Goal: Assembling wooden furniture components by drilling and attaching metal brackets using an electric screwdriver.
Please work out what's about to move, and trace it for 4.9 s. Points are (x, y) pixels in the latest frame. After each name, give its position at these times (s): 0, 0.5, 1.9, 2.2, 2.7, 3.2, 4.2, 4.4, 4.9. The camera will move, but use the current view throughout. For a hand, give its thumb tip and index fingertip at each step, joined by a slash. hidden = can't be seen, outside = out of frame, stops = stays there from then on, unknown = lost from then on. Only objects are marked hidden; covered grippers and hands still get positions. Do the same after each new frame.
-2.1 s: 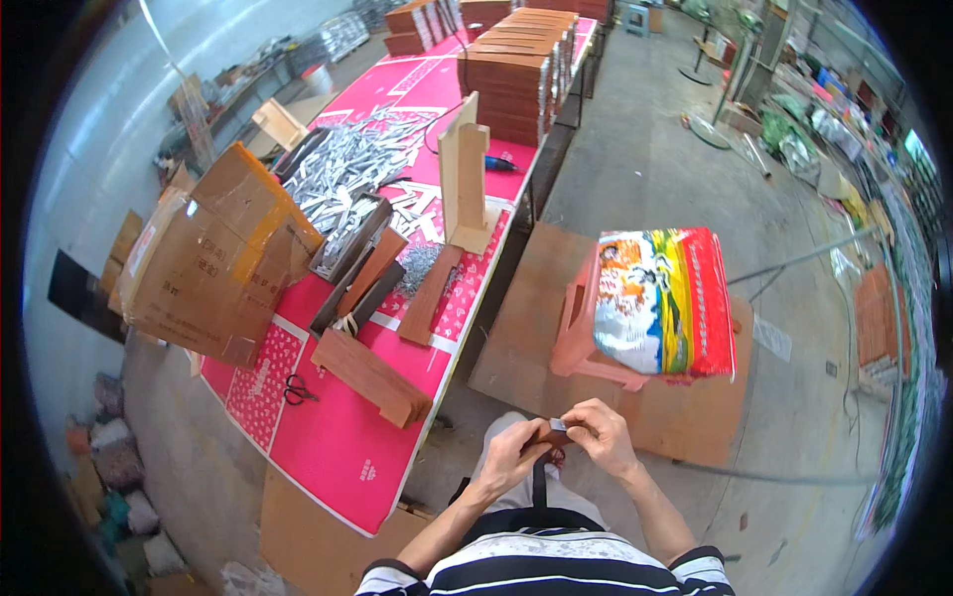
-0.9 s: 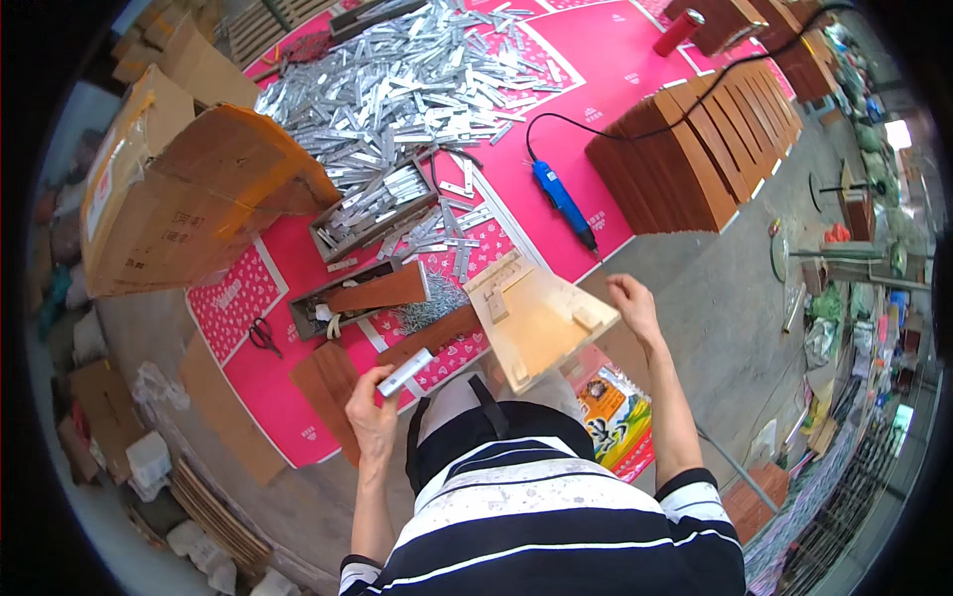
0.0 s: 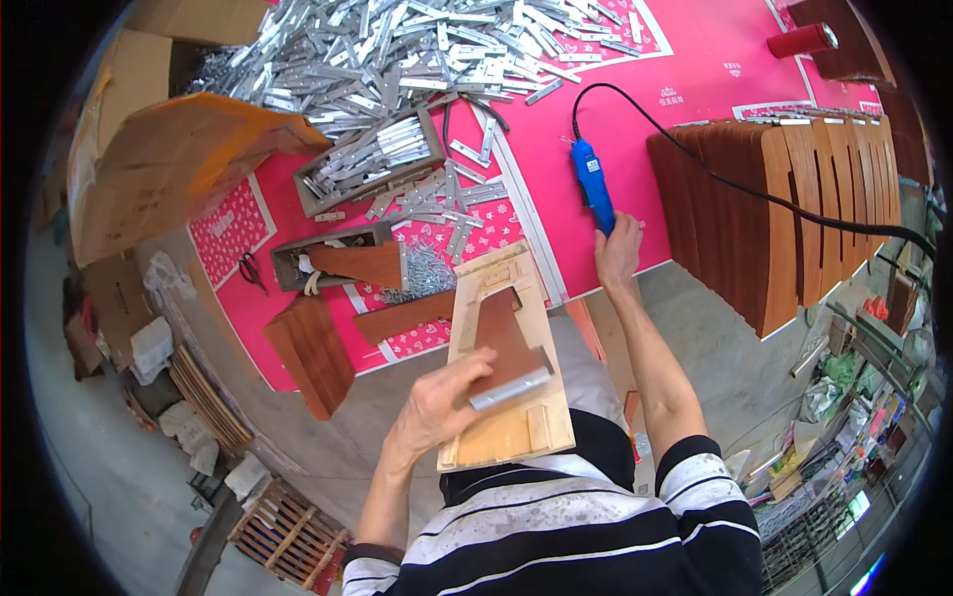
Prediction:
blue corded electric screwdriver: (594, 188) (598, 183) (608, 548) (579, 565) (574, 563) (573, 561) (557, 564) (542, 565) (528, 565)
left hand: (483, 398)/(480, 364) (491, 435)/(492, 392) (487, 391)/(502, 373) (488, 387)/(501, 371) (487, 385)/(500, 370) (488, 387)/(501, 372) (497, 408)/(498, 374) stops
right hand: (598, 234)/(618, 210) (590, 215)/(616, 194) outside/(594, 542) outside/(582, 566) outside/(572, 565) outside/(573, 562) (500, 595)/(545, 561) outside/(519, 567) (482, 590)/(503, 566)

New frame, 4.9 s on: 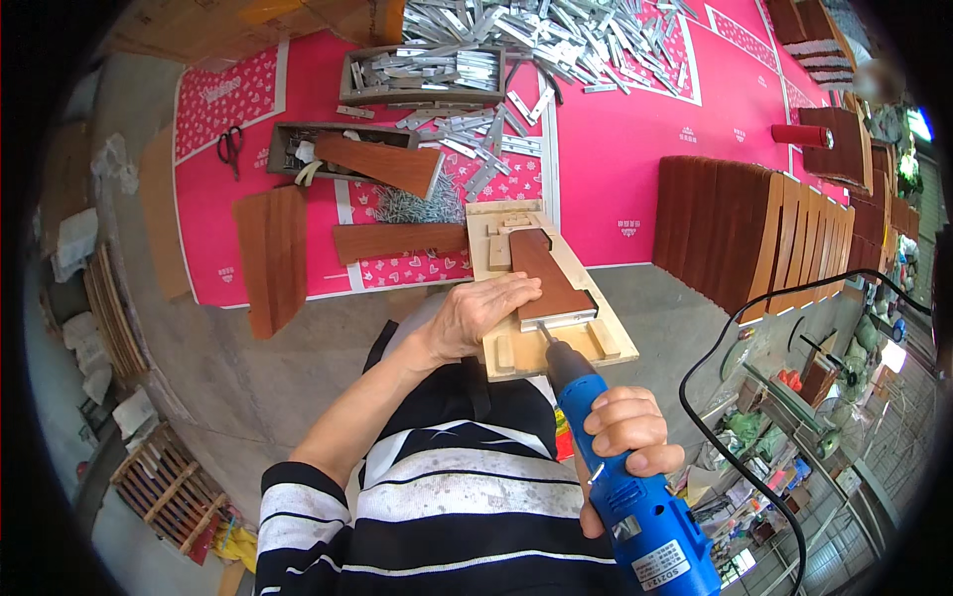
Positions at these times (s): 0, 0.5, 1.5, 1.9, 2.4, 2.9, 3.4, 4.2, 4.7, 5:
brown wooden panel with metal bracket: (543, 277) (544, 277) (541, 275) (541, 275) (540, 277) (542, 277) (548, 277) (570, 266) (568, 267) (562, 267)
blue corded electric screwdriver: (631, 474) (628, 474) (624, 471) (618, 473) (611, 479) (753, 388) (766, 346) (765, 352) (767, 345) (767, 340)
left hand: (522, 329)/(535, 292) (523, 328)/(533, 292) (525, 330)/(532, 291) (523, 325)/(531, 293) (524, 327)/(531, 292) (516, 333)/(530, 286) (530, 325)/(526, 301) (548, 294)/(550, 278) (544, 303)/(547, 285) (538, 311)/(541, 285)
right hand: (565, 528)/(632, 462) (569, 540)/(626, 458) (577, 542)/(622, 454) (561, 523)/(607, 460) (559, 524)/(602, 461) (770, 469)/(778, 356) (809, 394)/(793, 322) (803, 396)/(790, 330) (806, 387)/(790, 321) (806, 383)/(789, 317)

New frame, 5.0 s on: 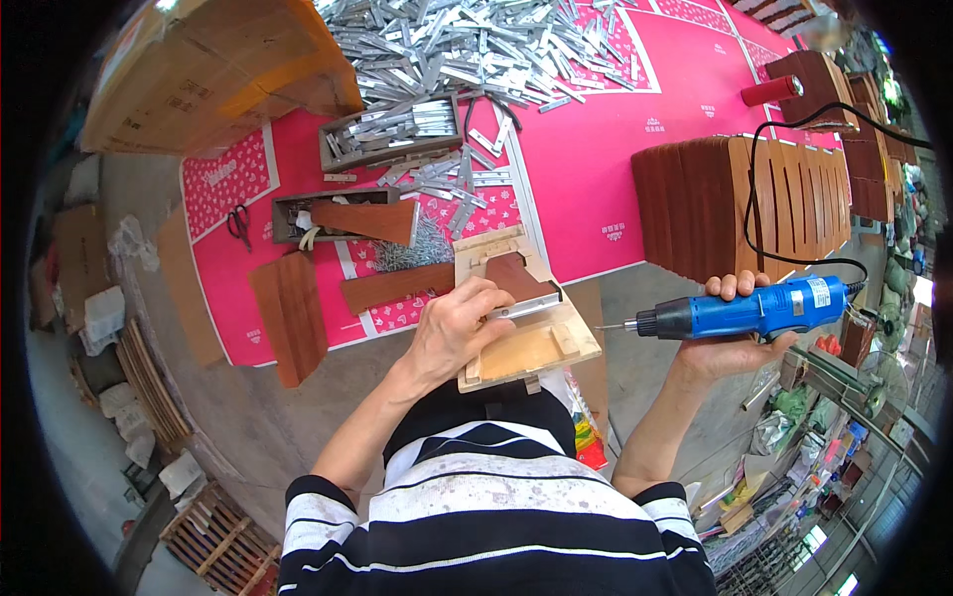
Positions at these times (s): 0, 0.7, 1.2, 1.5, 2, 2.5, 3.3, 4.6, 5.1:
brown wooden panel with metal bracket: (517, 285) (513, 295) (540, 340) (540, 340) (540, 340) (540, 340) (540, 340) (510, 300) (512, 299)
blue corded electric screwdriver: (744, 311) (742, 298) (712, 222) (698, 133) (632, 110) (641, 131) (630, 162) (695, 356) (636, 432)
left hand: (508, 328)/(506, 304) (497, 338)/(497, 325) (654, 238)/(670, 192) (729, 146)/(693, 79) (684, 120)/(637, 71) (680, 153)/(645, 86) (668, 187)/(638, 114) (494, 346)/(507, 320) (504, 375)/(510, 322)
right hand: (798, 346)/(764, 282) (799, 329)/(759, 263) (705, 226)/(693, 204) (629, 195)/(700, 173) (635, 175)/(694, 146) (624, 198)/(699, 169) (616, 233)/(688, 176) (727, 457)/(723, 309) (620, 513)/(662, 397)

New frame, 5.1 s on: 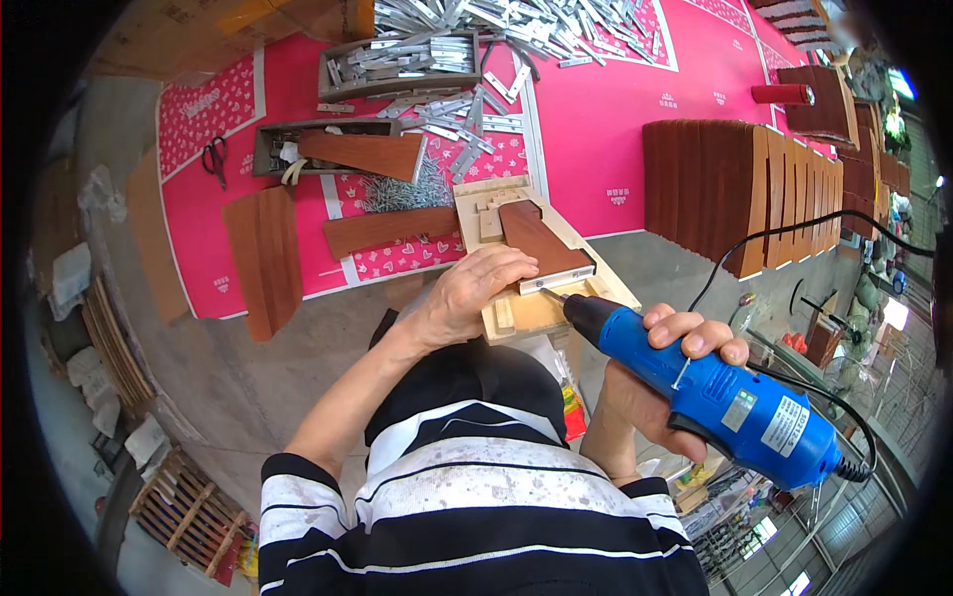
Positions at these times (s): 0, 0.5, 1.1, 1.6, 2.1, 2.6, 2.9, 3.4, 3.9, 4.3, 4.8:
blue corded electric screwdriver: (703, 390) (699, 397) (692, 400) (667, 430) (658, 435) (660, 433) (658, 433) (655, 430) (656, 425) stops
left hand: (519, 330)/(535, 270) (524, 297)/(533, 269) (527, 301)/(531, 271) (524, 301)/(528, 270) (528, 298)/(530, 271) (528, 297)/(532, 271) (526, 299)/(530, 272) (528, 303)/(531, 274) (529, 302)/(531, 271) (527, 294)/(528, 273) unknown
right hand: (683, 478)/(730, 355) (676, 489)/(727, 366) (664, 490)/(720, 372) (610, 505)/(677, 403) (608, 504)/(660, 408) (609, 503)/(660, 405) (611, 502)/(653, 404) (612, 509)/(657, 404) (604, 491)/(644, 397) stops

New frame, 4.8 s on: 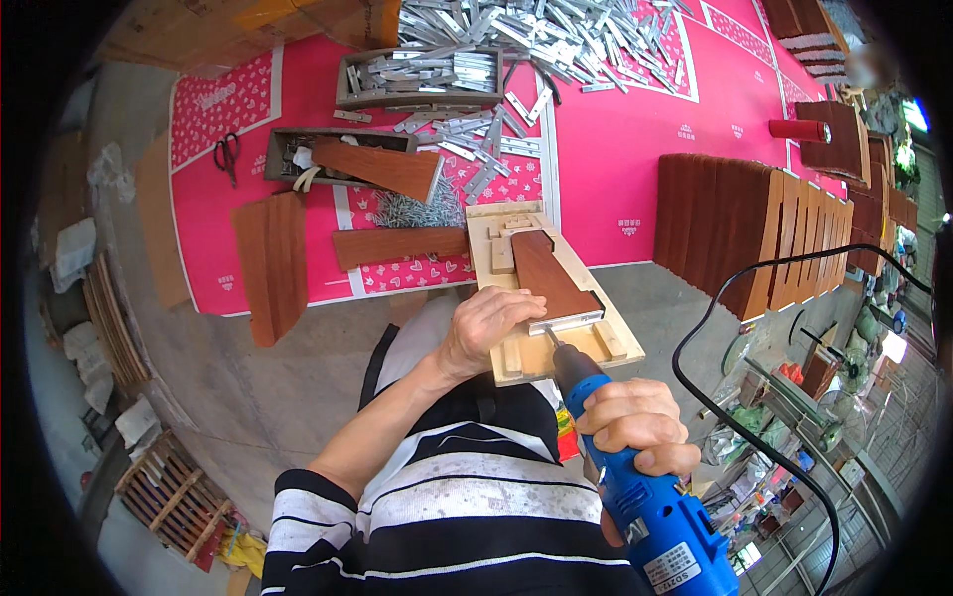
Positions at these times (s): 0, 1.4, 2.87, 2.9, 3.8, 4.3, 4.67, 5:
brown wooden panel with metal bracket: hidden (547, 279) (552, 284) (550, 285) (535, 237) (523, 220) (527, 217) (526, 227)
blue corded electric screwdriver: (645, 477) (651, 477) (765, 254) (750, 239) (606, 181) (593, 188) (589, 197) (585, 200)
right hand: (590, 536)/(643, 462) (593, 534)/(655, 458) (820, 286)/(772, 223) (804, 243)/(754, 205) (593, 180)/(618, 180) (581, 193)/(606, 185) (577, 201)/(601, 193) (574, 206)/(599, 195)

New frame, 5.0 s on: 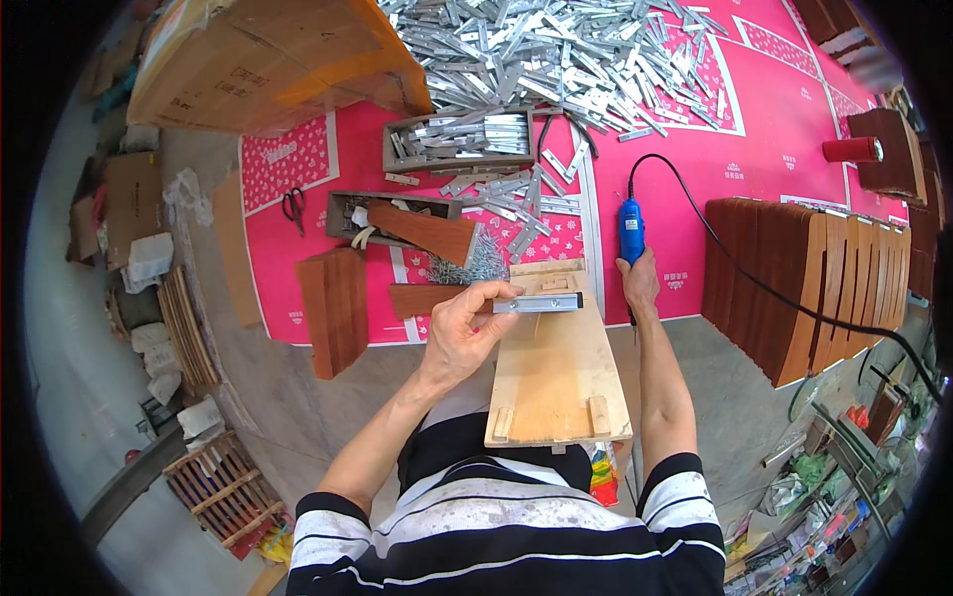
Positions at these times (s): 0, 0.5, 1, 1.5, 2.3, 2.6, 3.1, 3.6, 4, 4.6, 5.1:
brown wooden panel with metal bracket: (535, 302) (539, 317) (540, 318) (545, 309) (582, 252) (577, 262) (578, 241) (586, 224) (561, 254) (563, 273) (571, 284)
blue corded electric screwdriver: (631, 253) (654, 253) (707, 288) (710, 313) (724, 343) (711, 325) (658, 253) (650, 232) (657, 203) stops
left hand: (512, 317)/(511, 290) (512, 339)/(515, 316) (516, 338)/(516, 317) (525, 318)/(526, 295) (570, 260)/(571, 240) (564, 268)/(564, 249) (561, 257)/(566, 234) (576, 236)/(572, 210) (569, 270)/(569, 233) (568, 283)/(567, 249) (582, 300)/(576, 258)
right hand: (620, 261)/(646, 248) (645, 258)/(665, 245) (731, 289)/(700, 264) (746, 315)/(698, 281) (748, 360)/(714, 333) (732, 337)/(704, 310) (643, 255)/(670, 247) (648, 243)/(666, 224) (595, 265)/(600, 238) (596, 283)/(605, 261) (600, 304)/(615, 279)

